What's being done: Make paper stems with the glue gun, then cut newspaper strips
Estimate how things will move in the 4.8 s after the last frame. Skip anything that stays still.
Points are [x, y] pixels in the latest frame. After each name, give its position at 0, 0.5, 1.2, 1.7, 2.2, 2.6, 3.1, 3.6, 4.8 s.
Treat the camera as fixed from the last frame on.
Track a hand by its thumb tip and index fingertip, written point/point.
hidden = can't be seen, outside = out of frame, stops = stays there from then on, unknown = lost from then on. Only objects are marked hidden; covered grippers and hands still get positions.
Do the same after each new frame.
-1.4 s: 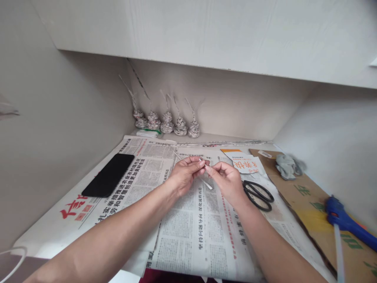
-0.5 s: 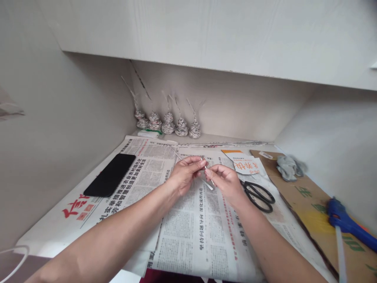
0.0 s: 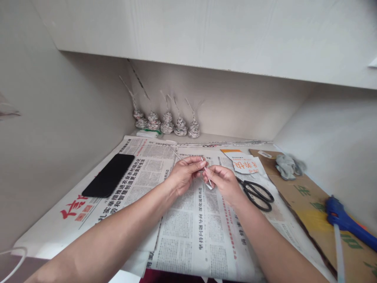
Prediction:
short rolled paper stem: [207, 172] [205, 175] [206, 172] [206, 179] [206, 180] [211, 184] [213, 192] [222, 206] [222, 207]
blue hot glue gun: [345, 220] [345, 220] [345, 220] [345, 220] [345, 220] [356, 223] [359, 226] [286, 252] [276, 240]
left hand: [207, 163]/[203, 161] [210, 167]/[204, 164] [212, 172]/[208, 170] [214, 171]/[210, 169] [214, 171]/[211, 169] [216, 176]/[213, 173] [220, 186]/[218, 180] [230, 200]/[228, 192] [232, 200]/[228, 192]
right hand: [206, 169]/[204, 176] [211, 166]/[211, 165] [209, 167]/[209, 168] [212, 165]/[211, 167] [227, 171]/[224, 173] [362, 236]/[348, 214] [356, 236]/[353, 220] [279, 268]/[270, 259] [267, 251]/[263, 241]

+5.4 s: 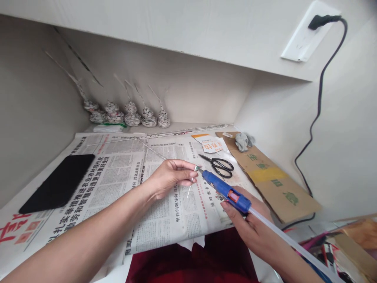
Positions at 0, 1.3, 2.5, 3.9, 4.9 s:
blue hot glue gun: [227, 192] [228, 191] [228, 193] [281, 177] [271, 169]
right hand: [224, 203]/[222, 197] [225, 202]/[222, 193] [225, 204]/[225, 198] [289, 182]/[279, 173] [286, 173]/[269, 162]

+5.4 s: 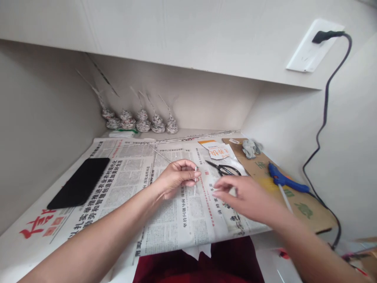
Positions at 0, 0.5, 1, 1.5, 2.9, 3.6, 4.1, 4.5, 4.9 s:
short rolled paper stem: [195, 181] [183, 165] [184, 168] [186, 167] [184, 166] [181, 161] [190, 157] [194, 151] [191, 153]
long rolled newspaper stick: [168, 162] [168, 162] [168, 162] [168, 162] [168, 162] [168, 162] [168, 162] [178, 167] [185, 160]
left hand: [202, 174]/[195, 170] [187, 155]/[181, 155] [186, 154]/[183, 156] [185, 154]/[182, 156] [185, 153]/[183, 156] [180, 149]/[177, 153] [172, 149]/[172, 147] [183, 171]/[188, 170] [195, 176]/[199, 180]
right hand: [217, 191]/[217, 191] [177, 171]/[184, 172] [181, 168]/[177, 174] [183, 165]/[182, 172] [182, 165]/[182, 172] [181, 168]/[185, 174] [187, 156]/[189, 161] [191, 151]/[191, 156] [191, 154]/[190, 158]

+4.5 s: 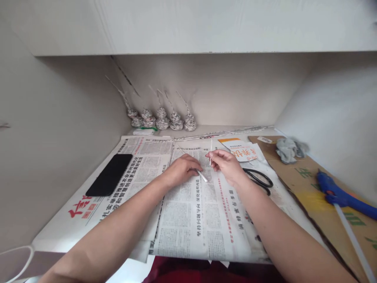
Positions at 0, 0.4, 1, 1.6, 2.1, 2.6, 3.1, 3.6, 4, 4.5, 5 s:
short rolled paper stem: [211, 152] [208, 155] [196, 150] [225, 142] [225, 143] [220, 146] [224, 143] [220, 145] stops
long rolled newspaper stick: [194, 167] [202, 160] [200, 196] [184, 207] [190, 206] [191, 204] [190, 204] [192, 205] stops
left hand: [199, 173]/[204, 172] [211, 182]/[216, 186] [196, 150]/[198, 154] [207, 164]/[210, 166] [212, 169]/[214, 171] [211, 166]/[212, 170] [210, 168]/[211, 169] [210, 168]/[211, 169] [208, 165]/[211, 168] [209, 167]/[211, 169] [210, 167]/[213, 170]
right hand: [207, 152]/[208, 157] [207, 156]/[206, 159] [195, 167]/[192, 171] [223, 144]/[220, 146] [222, 146]/[219, 150] [215, 148]/[215, 154] [219, 146]/[218, 151] [217, 147]/[216, 152] [214, 149]/[215, 153] stops

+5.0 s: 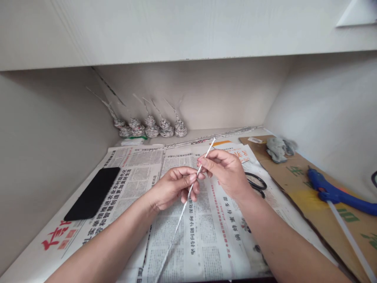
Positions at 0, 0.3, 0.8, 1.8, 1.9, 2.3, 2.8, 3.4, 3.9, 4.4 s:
short rolled paper stem: [207, 153] [206, 154] [206, 154] [205, 155] [209, 152] [203, 157] [189, 178] [218, 152] [216, 159] [236, 158]
long rolled newspaper stick: [179, 220] [179, 220] [178, 220] [178, 220] [177, 219] [178, 215] [176, 221] [198, 191] [194, 185] [194, 179]
left hand: [199, 176]/[203, 178] [199, 176]/[203, 179] [199, 176]/[203, 179] [198, 175]/[201, 178] [197, 172]/[200, 176] [187, 162]/[189, 163] [191, 168]/[190, 169] [176, 155]/[182, 157] [170, 153]/[174, 154] [167, 152]/[174, 154]
right hand: [200, 161]/[202, 163] [199, 163]/[202, 163] [198, 163]/[203, 167] [197, 163]/[202, 168] [202, 157]/[206, 163] [198, 161]/[198, 165] [185, 183]/[195, 188] [221, 159]/[225, 164] [214, 161]/[212, 162] [235, 160]/[236, 160]

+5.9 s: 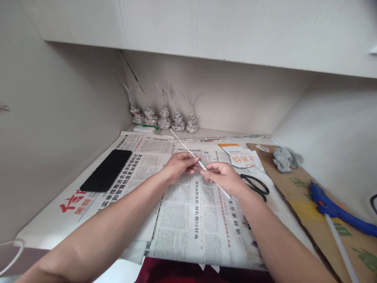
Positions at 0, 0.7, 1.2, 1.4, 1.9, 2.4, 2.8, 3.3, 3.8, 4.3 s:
long rolled newspaper stick: [200, 163] [197, 160] [191, 153] [189, 154] [188, 152] [204, 154] [206, 154] [200, 154] [202, 155] [204, 155]
long rolled newspaper stick: [223, 138] [223, 138] [223, 138] [223, 138] [223, 138] [223, 138] [223, 138] [223, 138] [223, 138] [220, 128]
left hand: [202, 158]/[198, 162] [201, 157]/[197, 160] [200, 156]/[197, 157] [203, 160]/[199, 161] [201, 158]/[198, 158] [201, 157]/[195, 167] [198, 159]/[199, 165] [185, 149]/[186, 148] [171, 144]/[172, 141] [169, 137]/[170, 138]
right hand: [202, 171]/[203, 173] [204, 167]/[200, 174] [205, 167]/[204, 174] [204, 167]/[202, 173] [205, 166]/[203, 172] [221, 161]/[220, 158] [221, 164]/[219, 162] [223, 165]/[220, 158] [231, 175]/[230, 159] [238, 170]/[231, 159]

